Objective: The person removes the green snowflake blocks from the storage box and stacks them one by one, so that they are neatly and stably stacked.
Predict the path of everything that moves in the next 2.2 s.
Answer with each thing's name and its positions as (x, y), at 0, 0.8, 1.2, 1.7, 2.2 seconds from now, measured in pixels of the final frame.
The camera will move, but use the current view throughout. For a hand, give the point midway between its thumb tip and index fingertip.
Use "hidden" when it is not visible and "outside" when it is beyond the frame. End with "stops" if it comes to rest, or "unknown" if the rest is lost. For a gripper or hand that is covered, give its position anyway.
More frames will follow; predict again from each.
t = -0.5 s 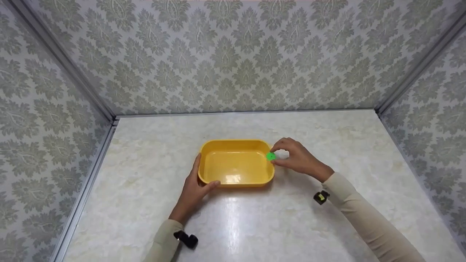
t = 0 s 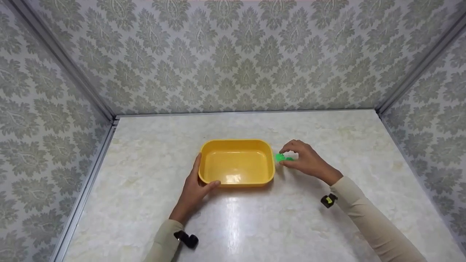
green snowflake block: (280, 157) (290, 160) stops
right hand: (274, 158) (284, 161) stops

